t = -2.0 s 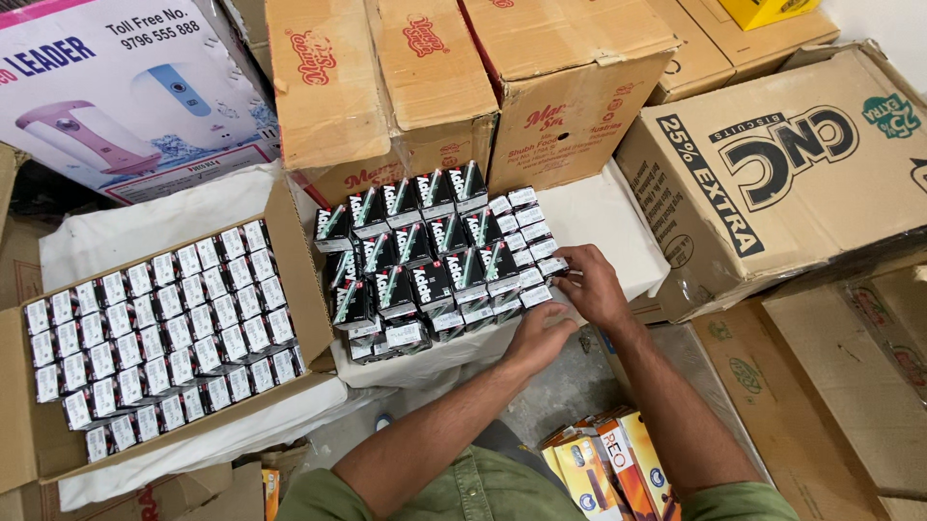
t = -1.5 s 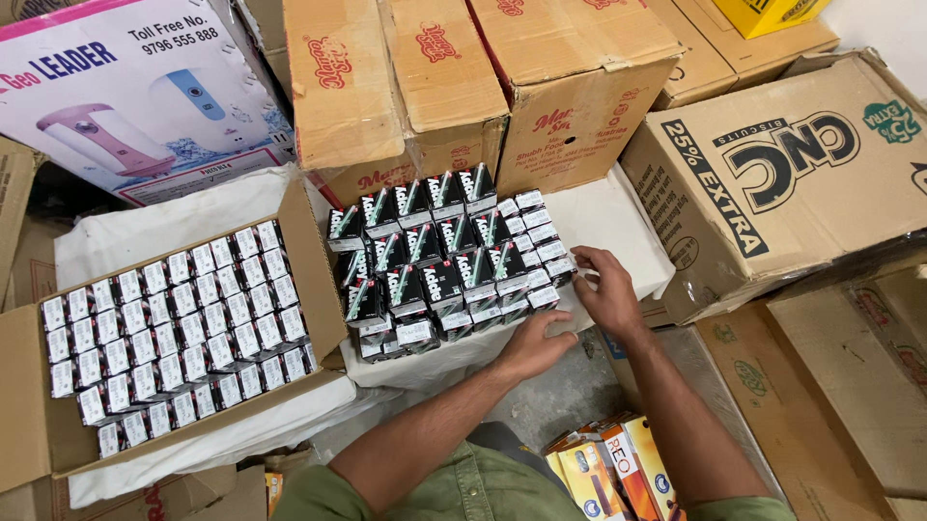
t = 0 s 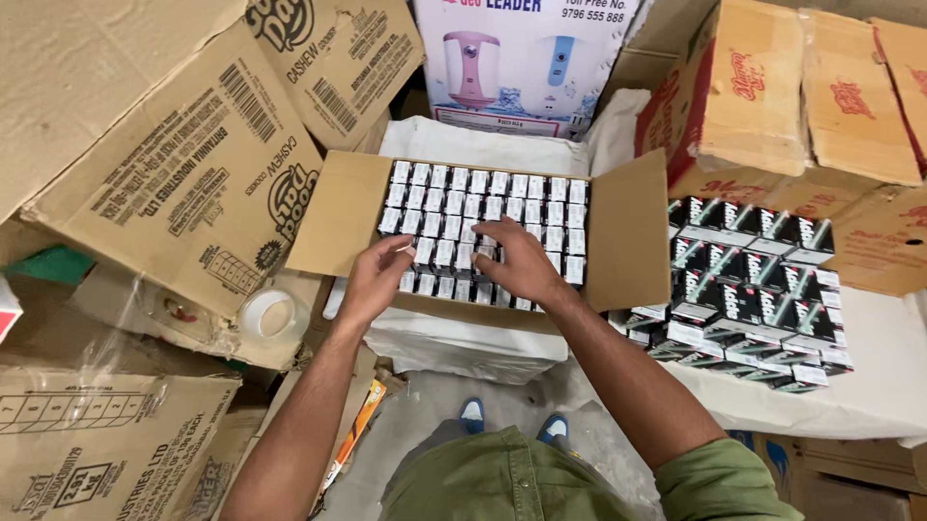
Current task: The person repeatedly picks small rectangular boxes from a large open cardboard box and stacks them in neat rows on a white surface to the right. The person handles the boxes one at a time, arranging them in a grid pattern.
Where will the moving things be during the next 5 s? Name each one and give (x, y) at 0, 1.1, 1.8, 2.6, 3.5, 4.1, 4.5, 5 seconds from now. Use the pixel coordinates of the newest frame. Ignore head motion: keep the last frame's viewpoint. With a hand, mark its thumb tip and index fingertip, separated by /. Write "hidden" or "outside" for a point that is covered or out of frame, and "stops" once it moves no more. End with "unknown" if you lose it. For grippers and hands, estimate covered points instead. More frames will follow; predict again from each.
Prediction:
small black box with white label: (404, 252) (417, 250) (679, 327) (889, 404) (837, 378) stops
left hand: (413, 255)/(413, 235) (407, 269)/(406, 236) (662, 328)/(671, 308) (923, 454)/(870, 387) (843, 430)/(829, 399) (853, 329)/(879, 303) (645, 237)/(656, 208) (431, 252)/(432, 228)
right hand: (476, 256)/(475, 225) (413, 272)/(422, 235) (668, 356)/(714, 306) (855, 415)/(903, 401) (838, 391)/(862, 382) (857, 300)/(891, 270) (688, 240)/(698, 201) (493, 251)/(485, 226)

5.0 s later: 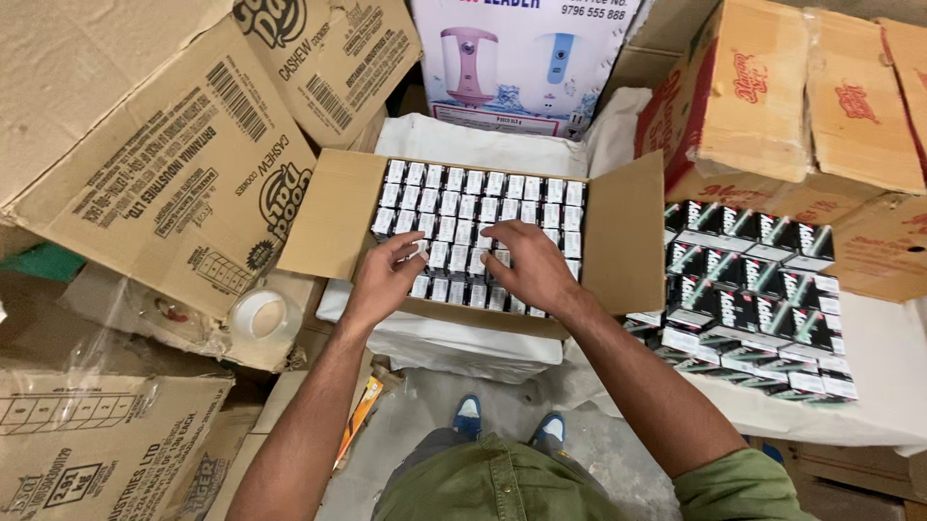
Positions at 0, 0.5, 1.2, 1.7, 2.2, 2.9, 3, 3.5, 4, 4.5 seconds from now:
small black box with white label: (437, 255) (413, 252) (415, 242) (526, 226) (774, 299) (920, 353) (915, 332) (849, 294) (837, 292) (858, 288)
left hand: (424, 258)/(425, 233) (411, 272)/(400, 237) (401, 242)/(400, 224) (519, 217)/(522, 221) (793, 285)/(779, 285) outside/(908, 340) outside/(906, 331) outside/(869, 296) outside/(885, 304) outside/(907, 311)
right hand: (487, 257)/(480, 231) (414, 271)/(422, 243) (411, 265)/(419, 228) (512, 255)/(553, 211) (772, 327)/(849, 277) outside (922, 343)/outside (855, 295)/(877, 276) (850, 302)/(854, 276) (900, 298)/(914, 269)

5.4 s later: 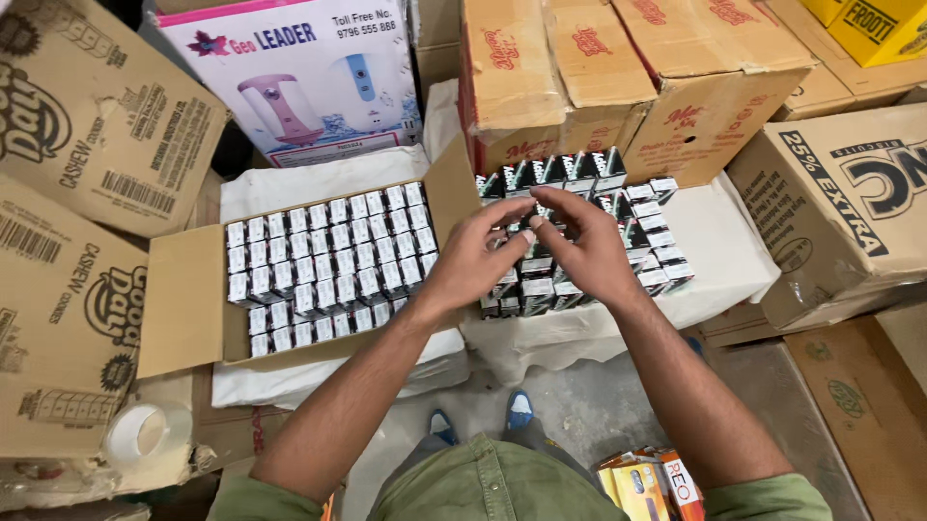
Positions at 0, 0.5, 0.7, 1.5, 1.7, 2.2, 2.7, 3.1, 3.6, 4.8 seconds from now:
small black box with white label: (304, 298) (304, 298) (304, 298) (297, 313) (290, 313) (361, 257) (564, 227) (689, 233) (706, 209) (666, 207)
left hand: (531, 236)/(538, 197) (322, 299)/(328, 280) (288, 324)/(293, 309) (283, 330)/(285, 307) (272, 333)/(268, 301) (349, 282)/(339, 230) (543, 218)/(554, 198) (680, 225)/(683, 210) (731, 249)/(693, 213) (711, 227)/(692, 199)
right hand: (541, 218)/(535, 186) (347, 294)/(338, 273) (317, 318)/(307, 298) (300, 328)/(284, 300) (298, 332)/(281, 302) (353, 286)/(342, 233) (578, 232)/(573, 192) (691, 233)/(704, 206) (702, 216)/(721, 185) (686, 211)/(694, 191)

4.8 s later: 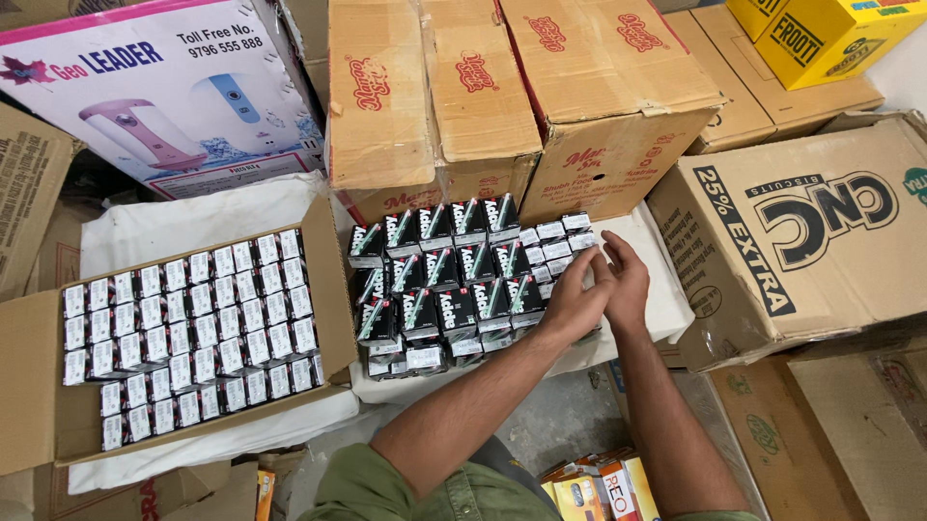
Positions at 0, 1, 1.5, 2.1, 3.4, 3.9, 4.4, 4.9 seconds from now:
small black box with white label: (206, 366) (206, 366) (206, 366) (194, 365) (329, 327) (567, 326) (607, 279) (584, 263)
left hand: (607, 288)/(595, 247) (246, 347)/(257, 302) (125, 400)/(128, 372) (140, 415)/(140, 376) (305, 381)/(300, 339) (550, 365)/(542, 324) (638, 317)/(597, 284) (615, 305)/(578, 279)
right hand: (593, 255)/(603, 232) (296, 340)/(283, 289) (170, 406)/(152, 371) (181, 396)/(159, 364) (273, 372)/(279, 325) (536, 354)/(566, 310) (598, 298)/(624, 268) (577, 275)/(595, 255)

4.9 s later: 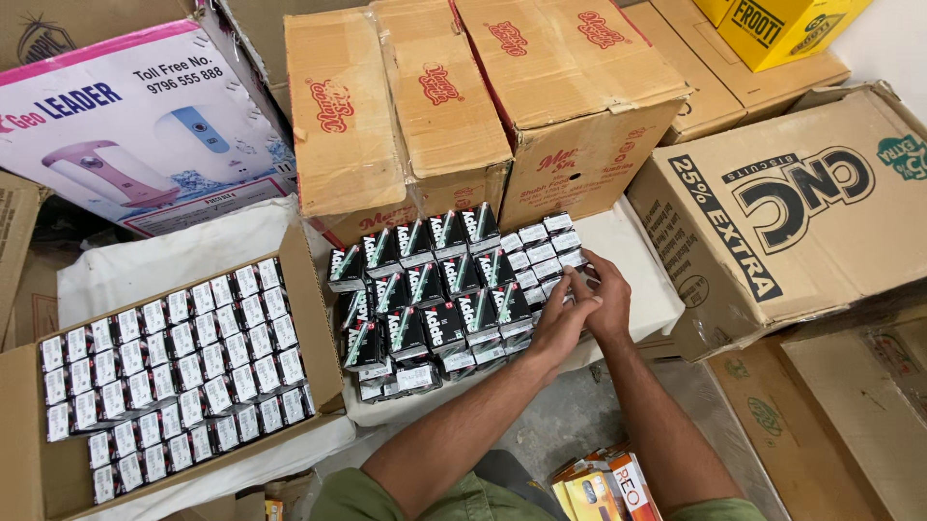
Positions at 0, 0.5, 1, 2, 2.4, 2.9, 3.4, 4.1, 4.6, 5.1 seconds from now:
small black box with white label: (217, 394) (217, 394) (217, 394) (217, 394) (217, 394) (215, 398) (206, 395) (277, 342) (525, 297) (613, 280)
left hand: (605, 302)/(567, 278) (598, 311)/(576, 284) (501, 370)/(515, 322) (141, 458)/(139, 424) (161, 445)/(155, 410) (162, 456)/(149, 408) (168, 453)/(144, 407) (245, 400)/(226, 347) (492, 337)/(495, 280) (624, 338)/(601, 282)
right hand: (565, 273)/(582, 251) (577, 275)/(590, 253) (536, 296)/(544, 266) (189, 452)/(174, 428) (183, 435)/(169, 399) (199, 435)/(178, 402) (179, 439)/(174, 400) (235, 395)/(240, 345) (514, 325)/(533, 279) (616, 295)/(627, 260)

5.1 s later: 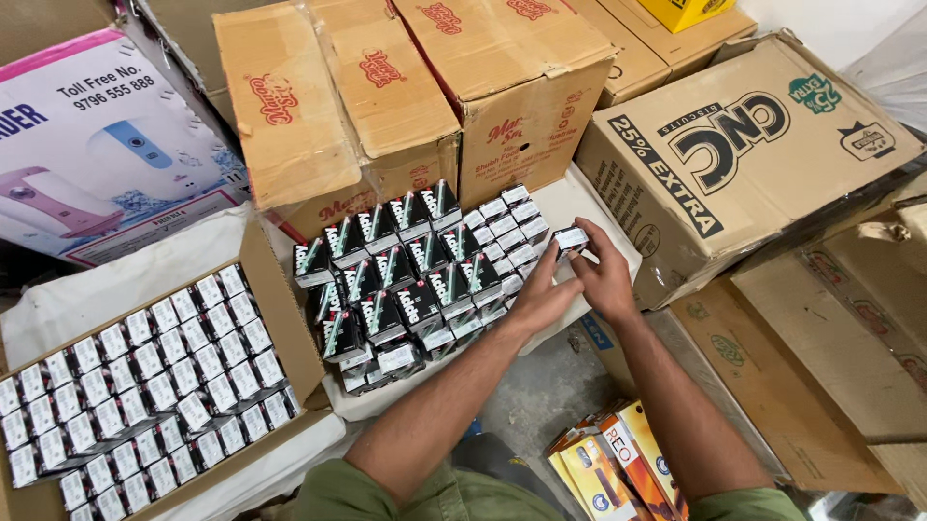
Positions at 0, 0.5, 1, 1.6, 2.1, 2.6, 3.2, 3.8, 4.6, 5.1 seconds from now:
small black box with white label: (571, 240) (543, 243) stops
small black box with white label: (194, 412) (194, 412) (194, 412) (194, 412) (194, 412) (194, 412) (190, 417) (180, 418) (509, 294) (575, 258)
left hand: (585, 287)/(559, 241) (562, 276)/(533, 242) (556, 273)/(536, 240) (458, 303)/(457, 242) (151, 415)/(150, 369) (151, 446)/(151, 409) (157, 466)/(147, 418) (168, 463)/(147, 411) (496, 323)/(495, 273) (568, 277)/(566, 250)
right hand: (574, 253)/(580, 218) (546, 253)/(546, 230) (545, 254)/(544, 229) (461, 245)/(455, 204) (179, 406)/(163, 367) (168, 442)/(155, 405) (191, 443)/(167, 409) (135, 478)/(148, 412) (521, 313)/(513, 269) (587, 273)/(584, 242)

